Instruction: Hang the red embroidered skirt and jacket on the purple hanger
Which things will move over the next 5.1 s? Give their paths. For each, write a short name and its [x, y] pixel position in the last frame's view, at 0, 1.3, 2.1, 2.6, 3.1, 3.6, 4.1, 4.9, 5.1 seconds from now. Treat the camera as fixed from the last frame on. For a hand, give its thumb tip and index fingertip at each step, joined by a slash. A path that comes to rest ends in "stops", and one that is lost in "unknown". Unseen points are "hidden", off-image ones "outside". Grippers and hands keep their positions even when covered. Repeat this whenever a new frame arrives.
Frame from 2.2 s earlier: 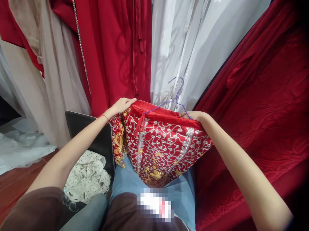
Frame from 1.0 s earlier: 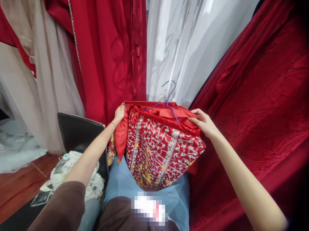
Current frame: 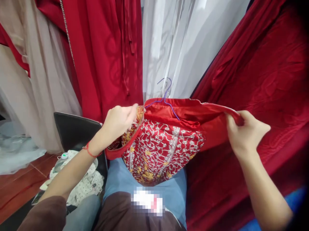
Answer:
red and gold embroidered jacket: [171, 114] [148, 132] [149, 139] [152, 138] [150, 137] [155, 142] stops
left hand: [136, 107]/[134, 119] [172, 112]/[167, 109] [169, 111]/[167, 107] [152, 147]/[154, 145] [153, 158]/[152, 162] [150, 156]/[150, 158] [148, 166]/[150, 166] [141, 153]/[134, 152] [136, 146]/[132, 144]
right hand: [226, 115]/[227, 119] [176, 153]/[178, 148] [159, 154]/[159, 150] [179, 150]/[178, 150] [186, 143]/[184, 141] [192, 158]/[202, 167] [204, 172]/[203, 173] [175, 152]/[175, 150] [167, 142]/[168, 142]

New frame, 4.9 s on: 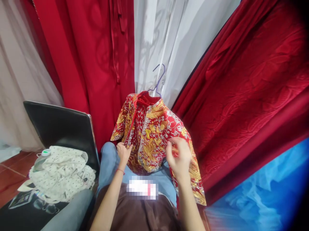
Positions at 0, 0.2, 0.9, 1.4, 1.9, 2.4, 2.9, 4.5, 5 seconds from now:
red and gold embroidered jacket: [149, 133] [150, 131] [150, 130] [155, 131] [151, 132] [151, 129] [148, 128] stops
left hand: [134, 144]/[127, 143] [129, 137]/[124, 136] [146, 143]/[144, 144] [126, 108]/[124, 113] [137, 105]/[131, 100] [126, 97]/[127, 97] [144, 140]/[138, 137] [138, 157]/[138, 156] [139, 160]/[139, 158]
right hand: [170, 141]/[170, 139] [161, 132]/[161, 132] [143, 133]/[143, 139] [128, 129]/[127, 135] unknown

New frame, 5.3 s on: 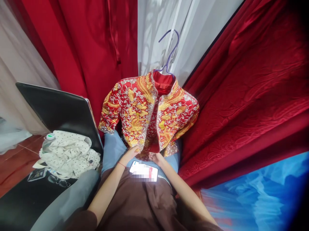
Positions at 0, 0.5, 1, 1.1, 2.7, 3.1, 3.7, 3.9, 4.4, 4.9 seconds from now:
left hand: [141, 149]/[140, 149] [150, 152]/[148, 146] [148, 145]/[144, 140] [148, 145]/[144, 141] [146, 143]/[146, 142] unknown
right hand: [149, 150]/[151, 152] [148, 151]/[149, 151] [161, 149]/[167, 147] [166, 150]/[171, 145] [147, 147]/[151, 153] [146, 151]/[150, 154] [147, 148]/[147, 148] [147, 148]/[147, 148] [148, 150]/[148, 151] [149, 151]/[147, 154]

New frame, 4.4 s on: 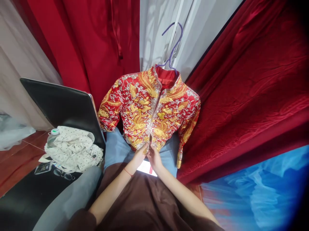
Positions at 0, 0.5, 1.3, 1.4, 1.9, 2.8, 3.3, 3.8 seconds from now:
left hand: [148, 144]/[149, 143] [149, 145]/[149, 142] [149, 146]/[147, 141] [149, 146]/[147, 141] [148, 147]/[144, 141] [147, 146]/[144, 140] [146, 144]/[143, 139] [147, 147]/[145, 141]

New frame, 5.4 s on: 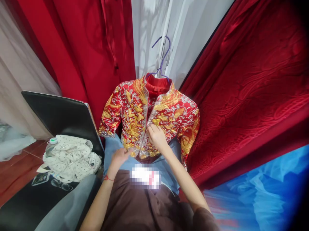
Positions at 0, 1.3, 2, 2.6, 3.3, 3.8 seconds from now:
left hand: [135, 149]/[129, 156] [147, 118]/[145, 116] [137, 86]/[135, 85] [125, 85]/[124, 87] [106, 106]/[103, 108] [128, 91]/[126, 83]
right hand: [148, 131]/[147, 132] [154, 105]/[152, 102] [176, 103]/[182, 91] [180, 94]/[184, 93] [198, 125]/[200, 123] [180, 98]/[182, 92]

